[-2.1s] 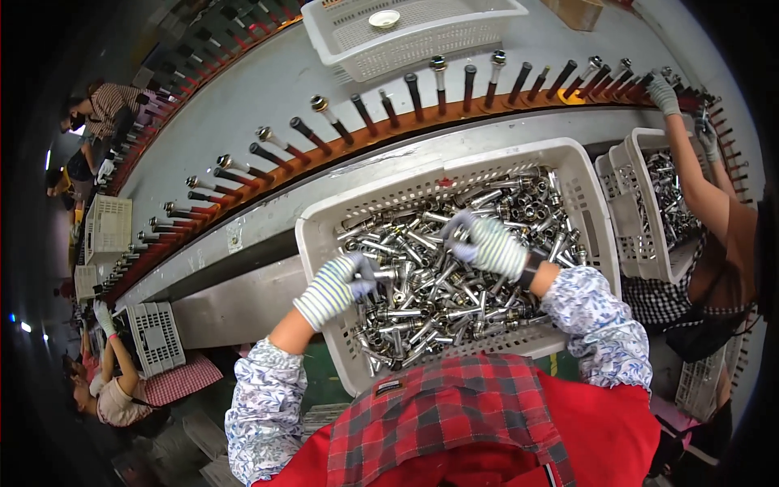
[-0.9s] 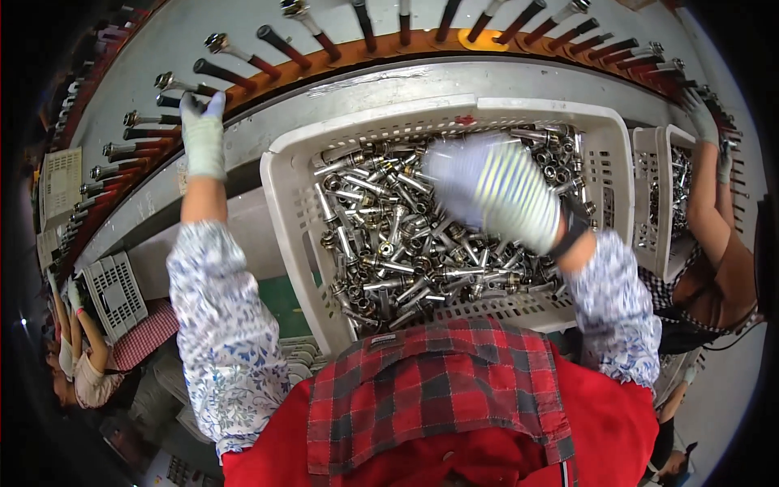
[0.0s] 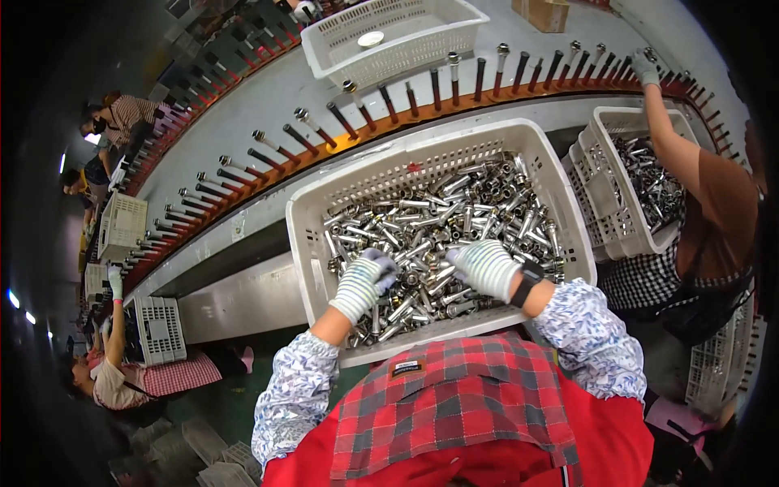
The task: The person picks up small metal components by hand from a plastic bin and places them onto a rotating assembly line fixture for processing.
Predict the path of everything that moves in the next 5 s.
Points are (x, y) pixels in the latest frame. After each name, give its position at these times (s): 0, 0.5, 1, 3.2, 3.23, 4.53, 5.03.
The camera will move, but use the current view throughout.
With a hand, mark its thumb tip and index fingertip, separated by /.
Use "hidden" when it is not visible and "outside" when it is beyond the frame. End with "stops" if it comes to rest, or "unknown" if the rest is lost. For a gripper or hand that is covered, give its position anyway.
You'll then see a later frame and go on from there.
chrome tube fitting: hidden (384, 174) (291, 97) hidden hidden hidden hidden
handful of chrome tube fittings: hidden (519, 154) (422, 40) hidden hidden hidden hidden
chrome tube fitting: hidden hidden hidden hidden hidden (313, 81) (294, 97)
chrome tube fitting: hidden hidden hidden hidden hidden (462, 129) (394, 61)
chrome tube fitting: hidden hidden hidden hidden hidden (303, 91) (271, 118)
left hand: (390, 271)/(387, 261) (374, 156)/(390, 163) (300, 93)/(298, 90) (360, 226)/(362, 223) (360, 227)/(363, 224) (329, 83)/(326, 80) (298, 107)/(295, 108)
right hand: (456, 260)/(451, 260) (518, 144)/(492, 161) (410, 47)/(407, 43) (343, 152)/(334, 146) (354, 171)/(343, 169) (442, 113)/(436, 105) (390, 57)/(394, 57)

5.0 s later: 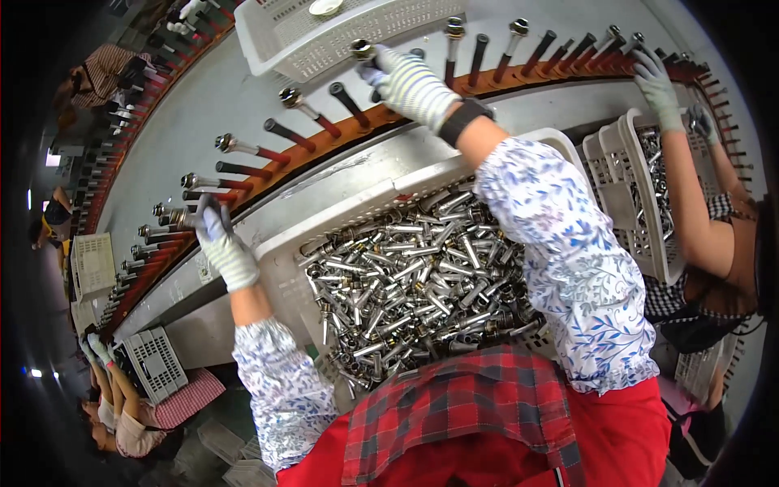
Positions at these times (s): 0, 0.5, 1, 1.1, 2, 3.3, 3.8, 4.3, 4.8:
chrome tube fitting: (368, 57) (303, 104) (303, 104) (303, 104) hidden hidden hidden hidden hidden
chrome tube fitting: (183, 219) (288, 241) (516, 54) (509, 38) (280, 180) hidden hidden hidden hidden
chrome tube fitting: hidden hidden hidden hidden (508, 270) (272, 126) (218, 208) (218, 208) hidden
left hand: (212, 207)/(212, 195) (330, 242)/(336, 214) (545, 67)/(539, 50) (530, 49)/(525, 37) (475, 276)/(477, 253) (304, 123)/(299, 115) (416, 310)/(417, 294) (433, 344)/(425, 326) (451, 323)/(418, 261)
right hand: (363, 66)/(370, 62) (467, 266)/(452, 248) (533, 300)/(520, 284) (533, 295)/(522, 280) (519, 275)/(509, 267) (496, 44)/(494, 43) (394, 149)/(392, 124) (460, 330)/(436, 314) (472, 336)/(464, 320)

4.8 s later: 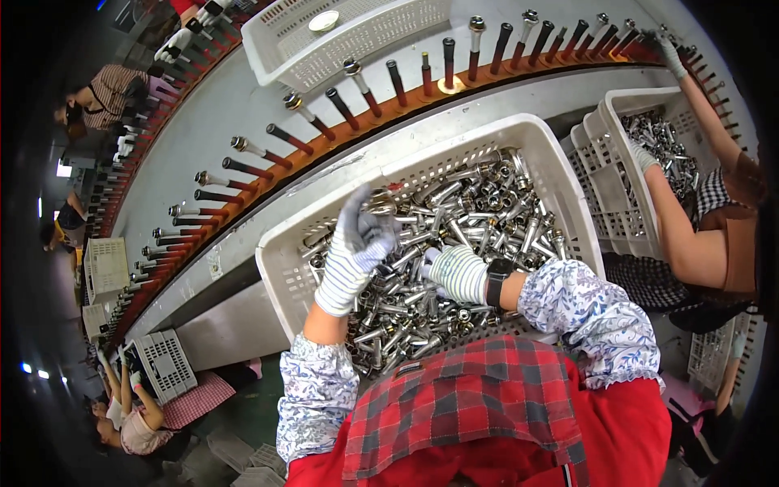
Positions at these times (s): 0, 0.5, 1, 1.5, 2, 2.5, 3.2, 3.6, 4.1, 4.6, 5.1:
chrome tube fitting: (382, 205) (349, 57) (251, 128) (251, 128) (251, 128) hidden hidden hidden hidden hidden hidden
chrome tube fitting: hidden (448, 217) (490, 150) (497, 175) (320, 53) (298, 98) (298, 98) (298, 98) (298, 98) hidden hidden
chrome tube fitting: hidden hidden (509, 165) (488, 180) (308, 72) (264, 128) (365, 56) (384, 59) (384, 59) (384, 59) hidden
chrome tube fitting: hidden hidden hidden hidden hidden (488, 165) (548, 123) (560, 127) (534, 151) (299, 78) (242, 142)
chrome tube fitting: hidden hidden hidden hidden (514, 169) (511, 167) (568, 137) (578, 143) (541, 154) (492, 171) hidden
left hand: (396, 237)/(373, 198) (360, 62)/(357, 56) (349, 114)/(327, 103) (514, 185)/(496, 160) (336, 56)/(320, 50) (282, 106)/(283, 104) (387, 55)/(386, 54) (420, 95)/(394, 71) (546, 171)/(514, 142) (314, 77)/(313, 69) (264, 158)/(241, 151)
right hand: (443, 290)/(434, 274) (454, 220)/(451, 221) (512, 154)/(496, 164) (513, 195)/(494, 198) (493, 176)/(479, 178) (494, 170)/(477, 166) (556, 125)/(535, 118) (570, 123)/(547, 119) (548, 151)/(529, 136) (479, 145)/(468, 120) (454, 254)/(444, 246)

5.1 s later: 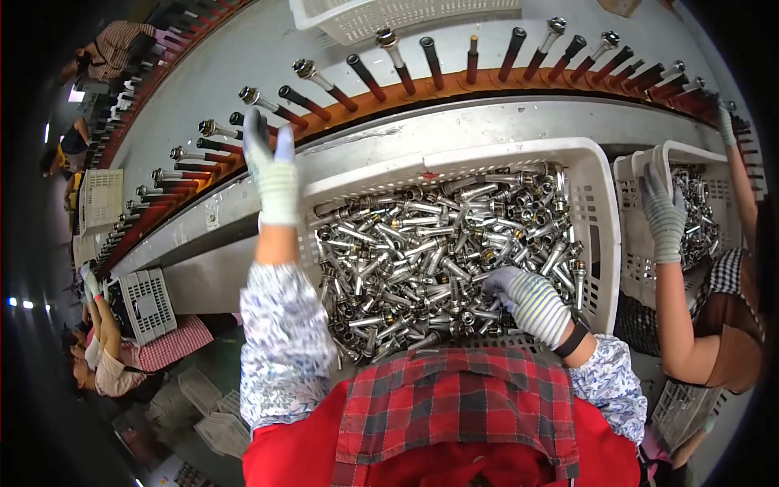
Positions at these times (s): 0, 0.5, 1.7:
left hand: (287, 125)/(257, 110) (373, 281)/(382, 268) (358, 219)/(357, 207)
right hand: (502, 294)/(493, 282) (483, 339)/(491, 319) (402, 225)/(391, 215)

